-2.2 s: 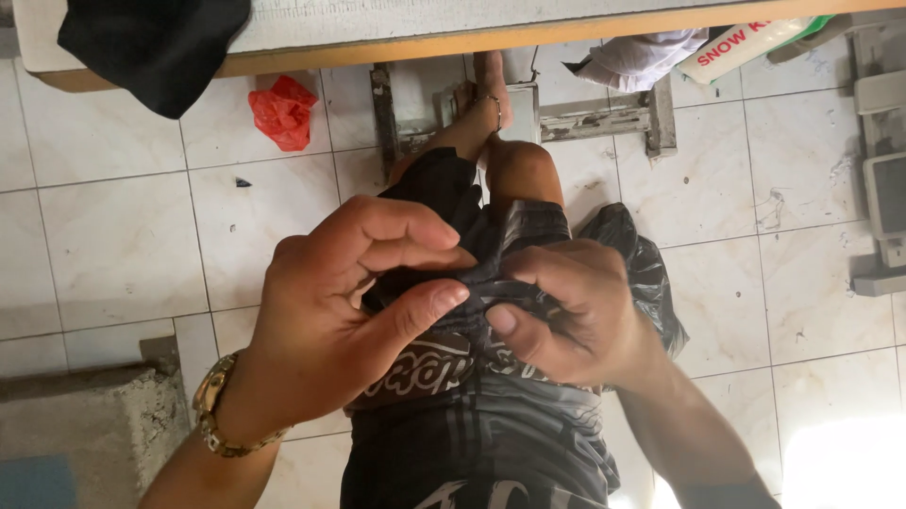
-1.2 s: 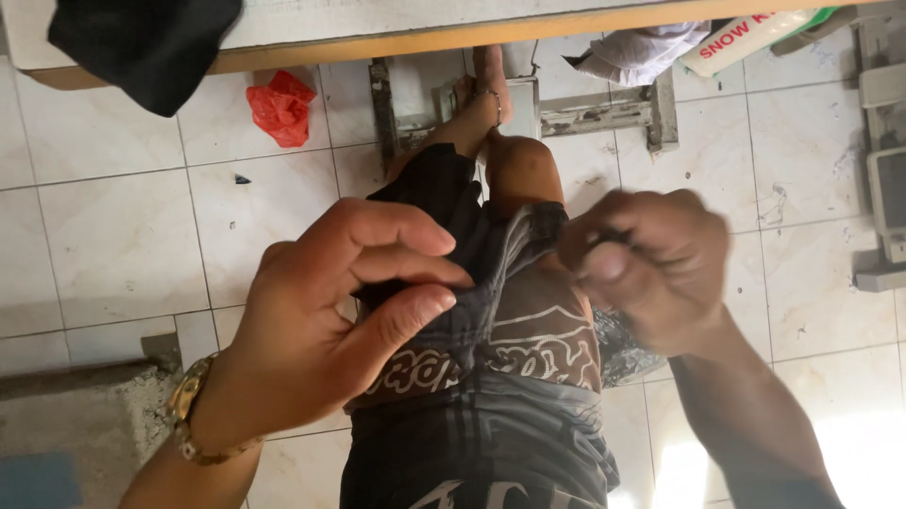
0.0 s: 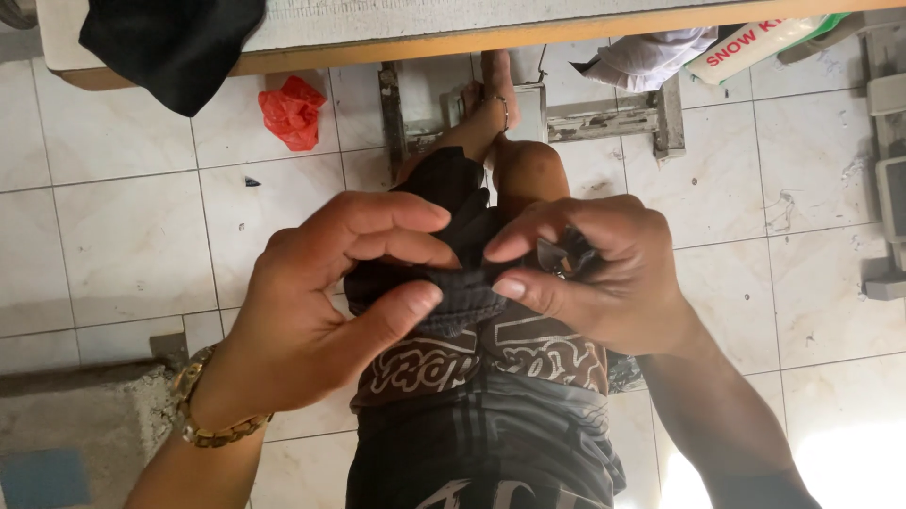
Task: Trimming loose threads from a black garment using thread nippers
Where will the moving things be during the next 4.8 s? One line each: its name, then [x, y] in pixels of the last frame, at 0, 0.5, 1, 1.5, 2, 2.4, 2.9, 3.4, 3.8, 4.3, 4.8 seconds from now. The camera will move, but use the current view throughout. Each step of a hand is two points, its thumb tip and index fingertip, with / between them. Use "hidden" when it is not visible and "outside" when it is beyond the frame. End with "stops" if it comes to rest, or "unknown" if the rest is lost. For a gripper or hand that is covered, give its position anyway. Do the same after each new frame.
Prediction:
black metal thread nippers: [563, 257] [541, 302] [614, 214] [567, 251] [545, 297] [535, 272] [520, 284] [518, 279] [577, 247] [556, 281] [558, 278]
left hand: [431, 290]/[435, 219] [462, 286]/[455, 205] [425, 277]/[406, 227] [447, 299]/[446, 210] [470, 284]/[461, 182] [458, 275]/[450, 172] [452, 282]/[436, 175] [459, 284]/[440, 185] [474, 290]/[456, 188] [471, 291]/[474, 206] [483, 307]/[476, 231]
right hand: [496, 286]/[498, 253] [494, 306]/[489, 263] [571, 203]/[570, 216] [504, 280]/[502, 263] [501, 291]/[485, 254] [523, 278]/[527, 238] [513, 298]/[502, 307] [512, 290]/[495, 294] [552, 261]/[545, 249] [505, 290]/[509, 289] [498, 289]/[499, 268]

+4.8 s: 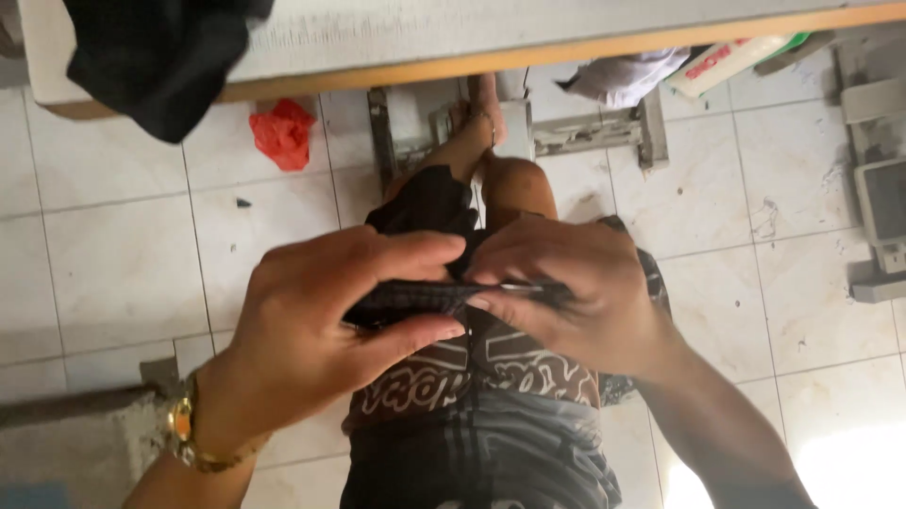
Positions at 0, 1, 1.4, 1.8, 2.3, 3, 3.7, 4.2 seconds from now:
black garment with elastic waistband: [432, 262] [457, 246] [461, 245] [459, 254] [457, 249] [464, 253] stops
black metal thread nippers: [538, 291] [547, 291] [568, 296] [603, 279] [549, 290] [516, 314] [542, 292] [517, 315]
left hand: [465, 322]/[454, 248] [463, 328]/[441, 335] [470, 319]/[449, 331] [418, 266]/[441, 321] [422, 277]/[404, 296] [440, 326]/[432, 261] [453, 337]/[448, 268] [457, 332]/[445, 264]
right hand: [479, 304]/[481, 283] [538, 313]/[536, 334] [501, 321]/[498, 290] [549, 303]/[542, 309] [493, 323]/[484, 269] [505, 334]/[503, 351] [522, 318]/[518, 345] [502, 331]/[518, 357]

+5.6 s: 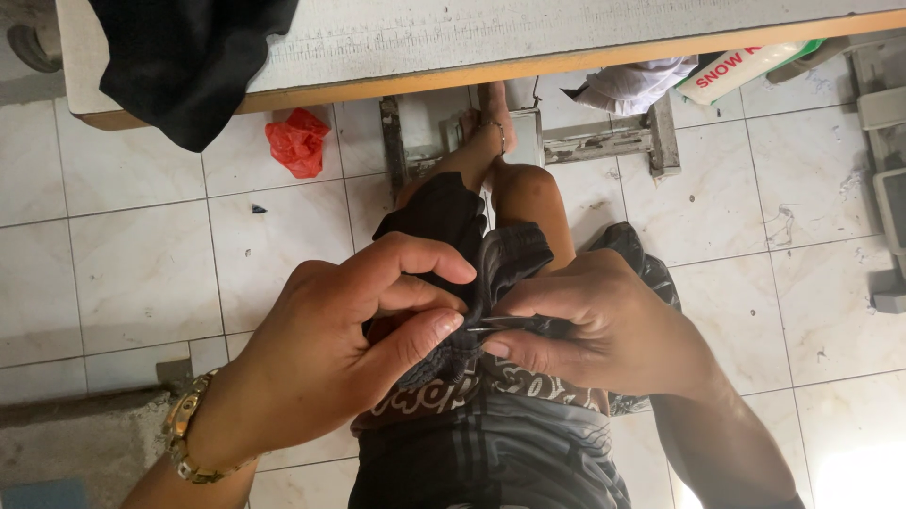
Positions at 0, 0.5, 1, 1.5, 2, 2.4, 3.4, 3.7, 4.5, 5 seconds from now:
black garment with elastic waistband: [464, 254] [466, 253] [467, 254] [471, 254] [464, 269] [459, 269] [461, 269] [459, 261] [450, 266] [449, 270]
black metal thread nippers: [521, 325] [522, 323] [523, 318] [529, 293] [542, 318] [525, 326] [551, 323] [556, 325] [569, 331] [569, 304]
left hand: [447, 318]/[460, 276] [448, 320]/[460, 278] [449, 324]/[465, 281] [461, 310]/[457, 278] [488, 354]/[467, 297] [472, 328]/[472, 310] [490, 340]/[486, 330] [488, 340]/[485, 322] [468, 316]/[474, 325] [415, 244]/[442, 251]
right hand: [486, 352]/[496, 343] [491, 351]/[502, 344] [495, 347]/[502, 338] [504, 313]/[522, 338] [513, 328]/[522, 343] [496, 334]/[502, 331] [517, 330]/[525, 336] [576, 299]/[573, 311] [501, 355]/[506, 359] [513, 300]/[506, 297]

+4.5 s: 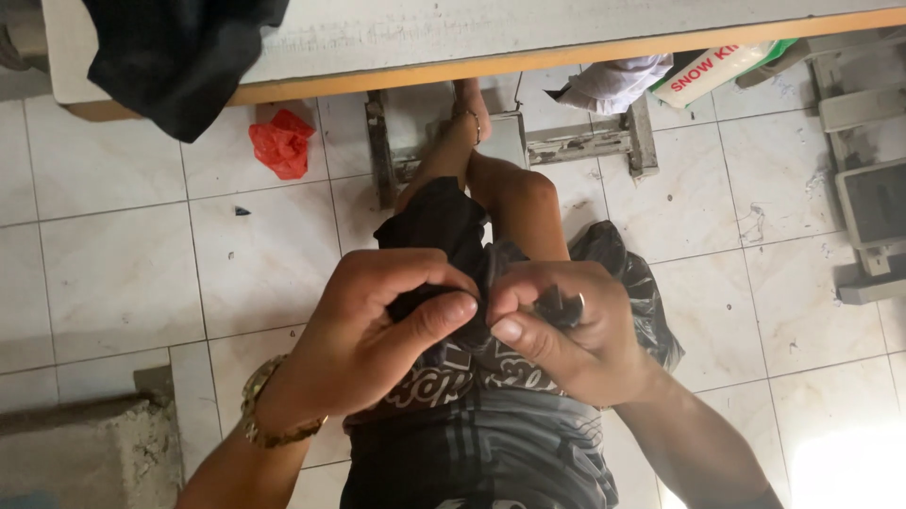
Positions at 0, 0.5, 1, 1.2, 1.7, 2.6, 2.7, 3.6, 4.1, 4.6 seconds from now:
black garment with elastic waistband: [446, 247] [445, 251] [445, 235] [428, 234] [445, 217] [442, 227] [442, 228] [453, 226] stops
black metal thread nippers: [561, 307] [561, 281] [539, 280] [511, 307] [552, 239] [497, 290] [497, 291] [498, 295] [515, 287] [512, 299]
left hand: [465, 293]/[469, 305] [412, 225]/[437, 235] [445, 231]/[465, 247] [404, 191]/[421, 208] [468, 266]/[459, 228] [429, 306]/[429, 312] [430, 304]/[429, 312] [442, 305]/[441, 308] [445, 307]/[457, 303] [430, 311]/[446, 312]
right hand: [497, 330]/[501, 336] [507, 278]/[500, 277] [483, 261]/[487, 255] [465, 297]/[470, 304] [489, 248]/[493, 229] [479, 301]/[510, 353] [481, 300]/[512, 354] [480, 299]/[499, 333] [500, 296]/[502, 318] [494, 310]/[514, 358]

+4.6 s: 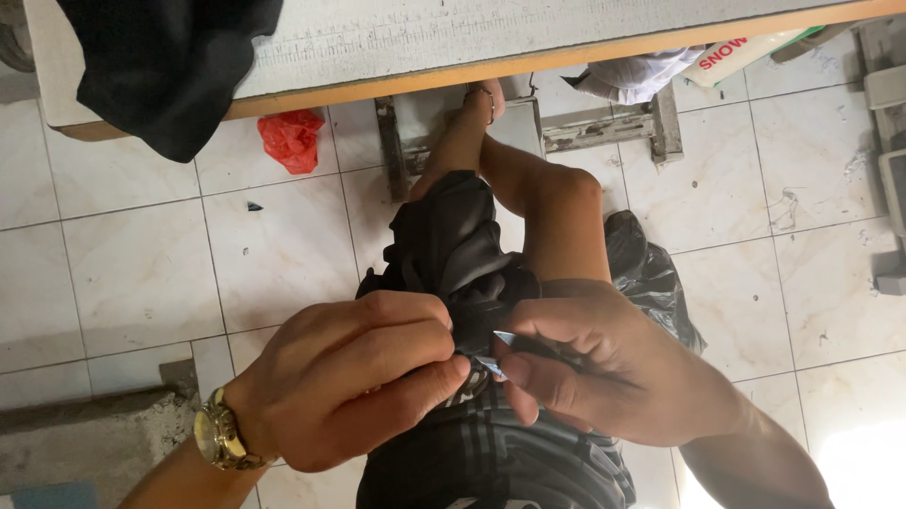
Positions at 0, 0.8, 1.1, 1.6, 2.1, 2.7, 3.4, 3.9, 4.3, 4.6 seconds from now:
black garment with elastic waistband: [456, 269] [455, 265] [457, 264] [459, 262] [457, 278] [470, 280] [464, 267] stops
black metal thread nippers: [524, 351] [535, 343] [533, 341] [527, 340] [555, 274] [636, 212] [709, 214] [542, 314] [526, 305] [520, 331]
left hand: [433, 368]/[451, 363] [452, 360]/[457, 357] [447, 359]/[454, 357] [445, 362]/[453, 360] [448, 315]/[472, 293] [462, 347]/[458, 281] [483, 308]/[426, 263] [492, 319]/[444, 232] [482, 326]/[436, 288] [465, 338]/[416, 302]
right hand: [503, 367]/[526, 415] [501, 353]/[516, 360] [509, 355]/[526, 386] [504, 358]/[526, 383] [509, 309]/[507, 312] [600, 219]/[598, 223] [693, 215]/[670, 207] [530, 326]/[522, 343] [523, 314]/[509, 330] [515, 324]/[508, 345]

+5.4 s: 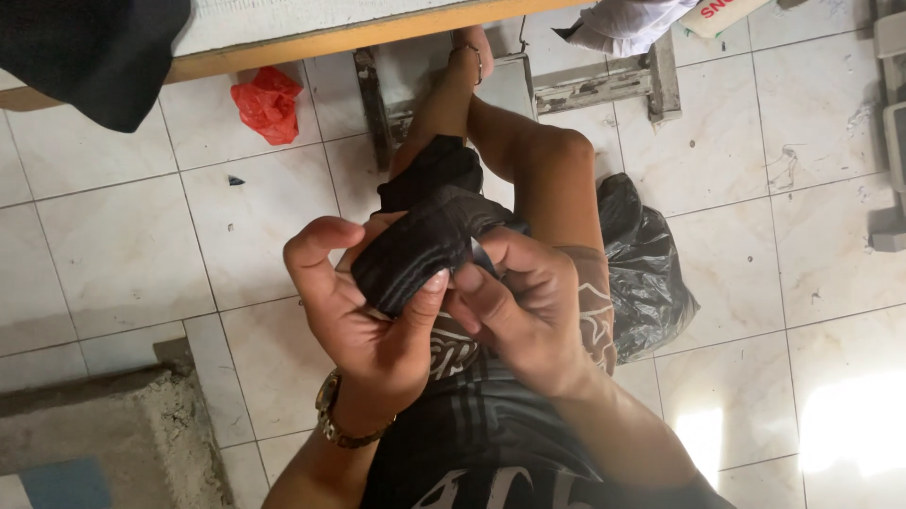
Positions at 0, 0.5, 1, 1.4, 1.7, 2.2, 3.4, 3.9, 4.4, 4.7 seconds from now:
black garment with elastic waistband: [432, 233] [436, 230] [428, 238] [450, 233] [446, 231] [436, 227] [449, 217] [444, 225] [422, 225] [422, 217]
black metal thread nippers: [481, 266] [484, 300] [485, 276] [489, 270] [482, 290] [479, 270] [475, 266] [449, 283] [494, 276] [494, 273]
left hand: [431, 274]/[360, 238] [429, 289]/[366, 262] [443, 287]/[352, 203] [449, 283]/[374, 251] [440, 296]/[373, 261] [436, 277]/[371, 203] [446, 258]/[446, 236] [415, 269]/[417, 269] [416, 255]/[395, 278] [407, 237]/[400, 260]
right hand: [466, 274]/[468, 295] [469, 280]/[469, 303] [475, 287]/[463, 303] [483, 281]/[470, 303] [479, 281]/[476, 313] [471, 285]/[466, 309] [464, 276]/[449, 307] [445, 273]/[460, 304] [472, 249]/[470, 273] [468, 242]/[464, 267]

